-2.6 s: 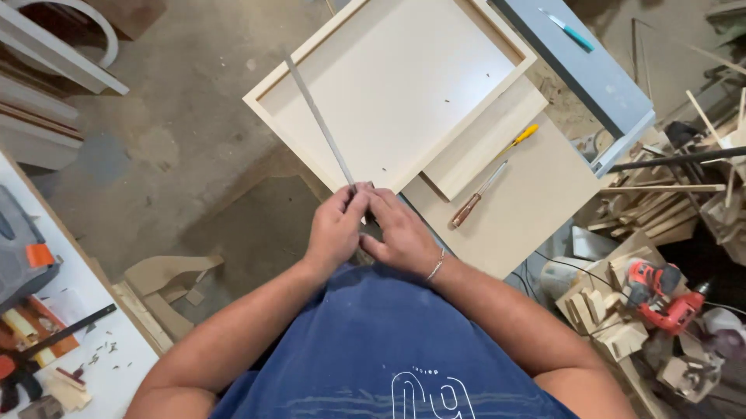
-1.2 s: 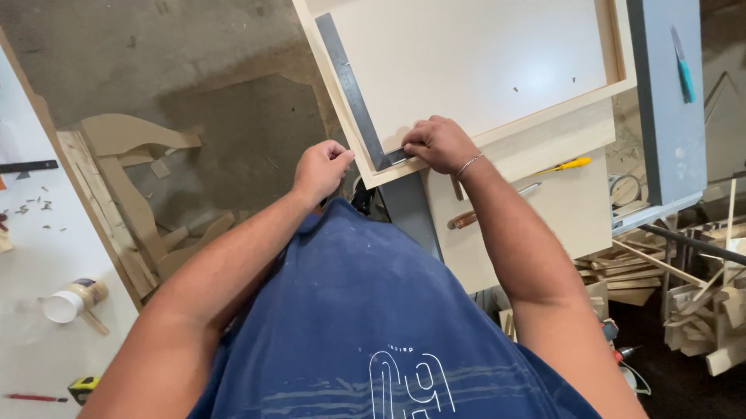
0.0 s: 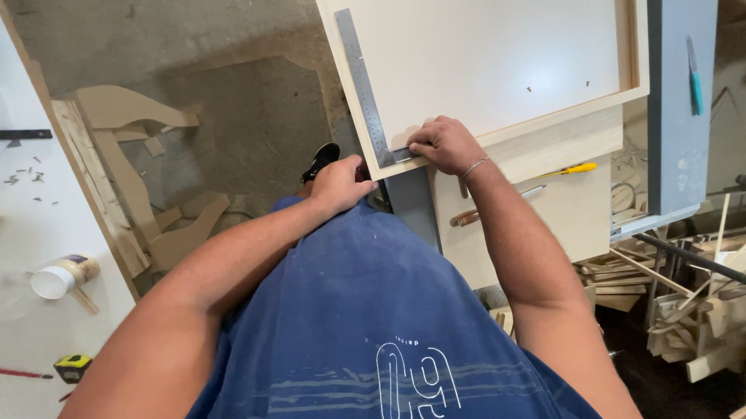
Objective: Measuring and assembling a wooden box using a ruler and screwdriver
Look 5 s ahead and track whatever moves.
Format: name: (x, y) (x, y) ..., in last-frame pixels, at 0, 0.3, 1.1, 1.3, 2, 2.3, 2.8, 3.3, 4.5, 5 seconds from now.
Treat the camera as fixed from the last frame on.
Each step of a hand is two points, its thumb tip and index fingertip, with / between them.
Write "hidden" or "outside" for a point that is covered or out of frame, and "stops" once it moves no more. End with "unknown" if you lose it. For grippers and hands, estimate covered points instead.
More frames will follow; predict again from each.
left hand: (373, 185)/(363, 176) (374, 186)/(361, 178) (374, 187)/(361, 178) (374, 186)/(360, 175) (375, 187)/(352, 127) stops

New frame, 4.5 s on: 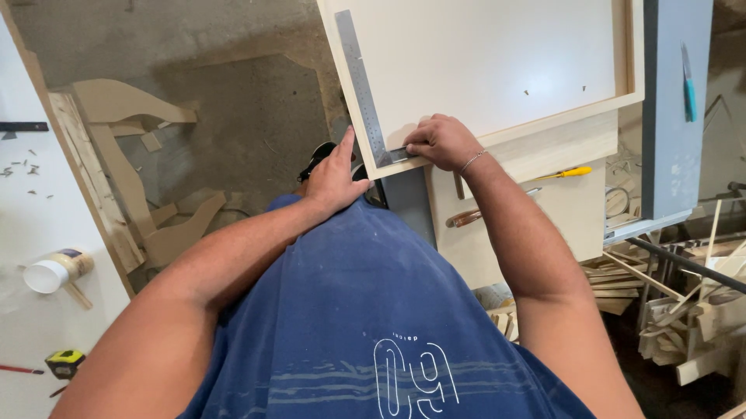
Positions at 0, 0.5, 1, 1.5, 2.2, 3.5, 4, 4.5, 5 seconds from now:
shallow wooden box with hinged frame lid: (480, 56) (480, 56) (480, 56) (480, 56) (480, 56) (480, 56) (480, 56) (451, 22) (446, 15)
left hand: (371, 184)/(350, 126) (371, 184)/(351, 125) (365, 141)/(345, 94) (365, 98)/(332, 50) (394, 177)/(393, 146) (340, 87)/(328, 58) (339, 82)/(328, 60) outside/(334, 7) outside/(339, 8)
right hand: (408, 149)/(405, 146) (408, 148)/(405, 146) (408, 148)/(405, 146) (407, 150)/(404, 147) (408, 178)/(401, 144) (407, 174)/(399, 144) stops

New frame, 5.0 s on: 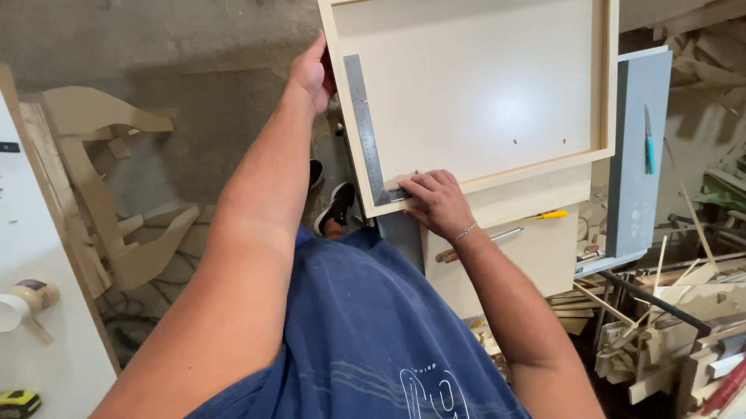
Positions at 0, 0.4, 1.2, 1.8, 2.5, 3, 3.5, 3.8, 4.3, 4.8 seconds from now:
metal try square: (366, 140) (366, 139) (366, 138) (368, 140) (366, 141) (365, 139) (366, 138) (369, 139) (384, 142) (545, 169)
shallow wooden box with hinged frame lid: (472, 88) (472, 89) (472, 89) (474, 88) (475, 84) (470, 89) (470, 94) (467, 88) (492, 75) (482, 106)
left hand: (325, 30)/(345, 44) (324, 31)/(337, 39) (322, 31)/(334, 34) (324, 33)/(330, 38) (323, 34)/(325, 38) (321, 30)/(331, 33) (319, 31)/(329, 37) (317, 30)/(328, 32) (333, 18)/(342, 23) (322, 37)/(311, 29)
right hand: (405, 206)/(400, 182) (405, 208)/(399, 182) (407, 206)/(399, 182) (405, 209)/(400, 183) (404, 209)/(400, 182) (403, 206)/(397, 182) (402, 206)/(398, 181) (400, 209)/(398, 182) (396, 206)/(404, 180) (497, 206)/(513, 202)

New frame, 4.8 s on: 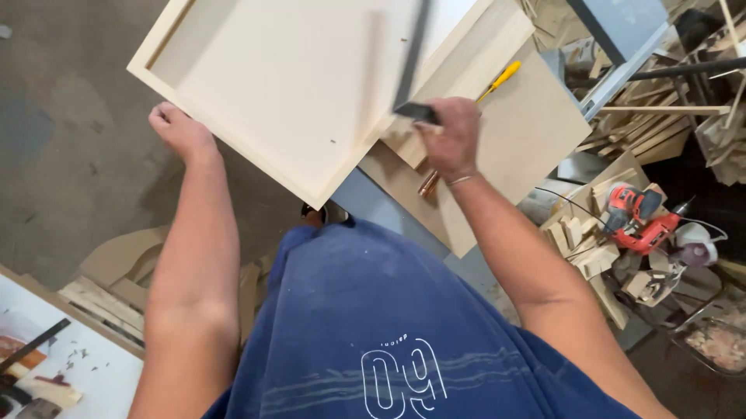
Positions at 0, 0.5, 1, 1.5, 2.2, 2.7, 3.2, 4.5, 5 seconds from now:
metal try square: (413, 61) (516, 157) (499, 157) (499, 160) (497, 186) stops
shallow wooden box with hinged frame lid: (321, 47) (310, 45) (302, 19) (311, 8) (317, 28) (316, 27) (297, 6) (295, 64) (296, 90)
left hand: (166, 100)/(159, 99) (331, 197)/(325, 179) (325, 201)/(322, 184) (326, 199)/(324, 179) (233, 153)/(226, 139) (232, 154)/(213, 143) (180, 117)/(141, 99) outside (118, 55)/(135, 92)
right hand: (414, 122)/(425, 107) (478, 194)/(495, 193) (460, 203)/(479, 198) (458, 203)/(477, 197) (479, 61)/(503, 46) outside outside (438, 227)/(473, 192) (464, 149)/(478, 126)

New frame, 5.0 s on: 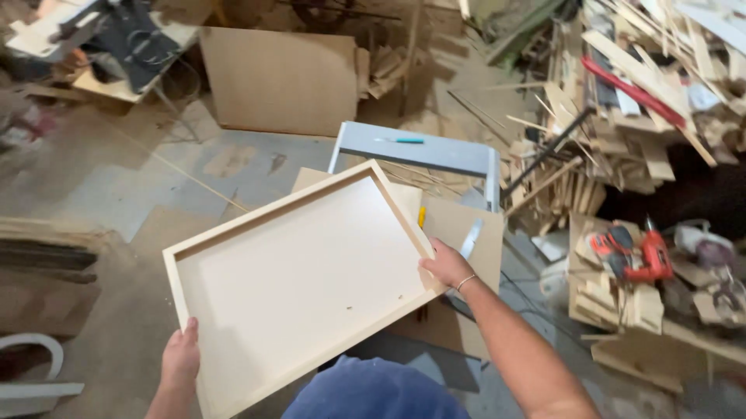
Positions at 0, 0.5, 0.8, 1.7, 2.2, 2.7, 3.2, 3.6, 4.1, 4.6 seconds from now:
shallow wooden box with hinged frame lid: (301, 285) (312, 261) (305, 259) (303, 243) (300, 244) (307, 242) (327, 246) stops
short pale wooden plank: (407, 200) (407, 200) (407, 200) (396, 241) (415, 227) (459, 301) (417, 265) (410, 258) (418, 263) (418, 263)
yellow-handled screwdriver: (421, 221) (421, 221) (421, 221) (421, 221) (421, 221) (421, 221) (421, 221) (421, 221) (464, 242) (473, 317)
brown-handled screwdriver: (422, 311) (422, 311) (422, 311) (422, 311) (422, 311) (422, 311) (422, 311) (422, 311) (439, 291) (479, 354)
left hand: (191, 318)/(201, 340) (258, 348)/(265, 363) (265, 351)/(273, 367) (250, 331)/(257, 350) (256, 330)/(264, 348) (298, 329)/(280, 350) (345, 363)/(338, 375) (438, 339)/(428, 334) (433, 315)/(428, 317) (496, 344)/(494, 342)
right hand: (423, 260)/(424, 244) (388, 182)/(389, 174) (374, 181)/(372, 172) (407, 198)/(417, 195) (445, 176)/(451, 179) (520, 239)/(522, 241) (438, 201)/(445, 202) (434, 224)/(430, 207) (475, 238)/(473, 237) (467, 333)/(472, 341)

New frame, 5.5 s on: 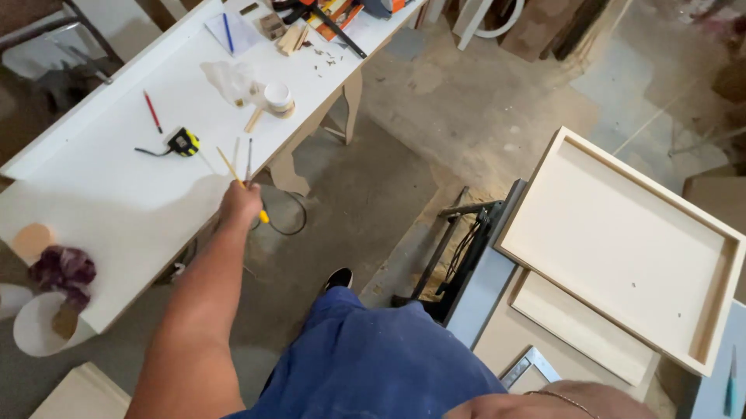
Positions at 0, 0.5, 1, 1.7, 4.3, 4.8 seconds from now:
metal try square: (532, 361) (532, 361) (552, 379) (370, 178) hidden (127, 176)
shallow wooden box with hinged frame lid: (624, 244) (624, 244) (624, 244) (624, 244) (585, 272) (575, 264)
yellow-handled screwdriver: (245, 190) (207, 150) (208, 181) stops
brown-handled screwdriver: (247, 175) (215, 137) (209, 155) (196, 119) stops
left hand: (257, 183)/(246, 189) (214, 156)/(201, 158) (216, 156)/(206, 161) (356, 208)/(376, 214) unknown

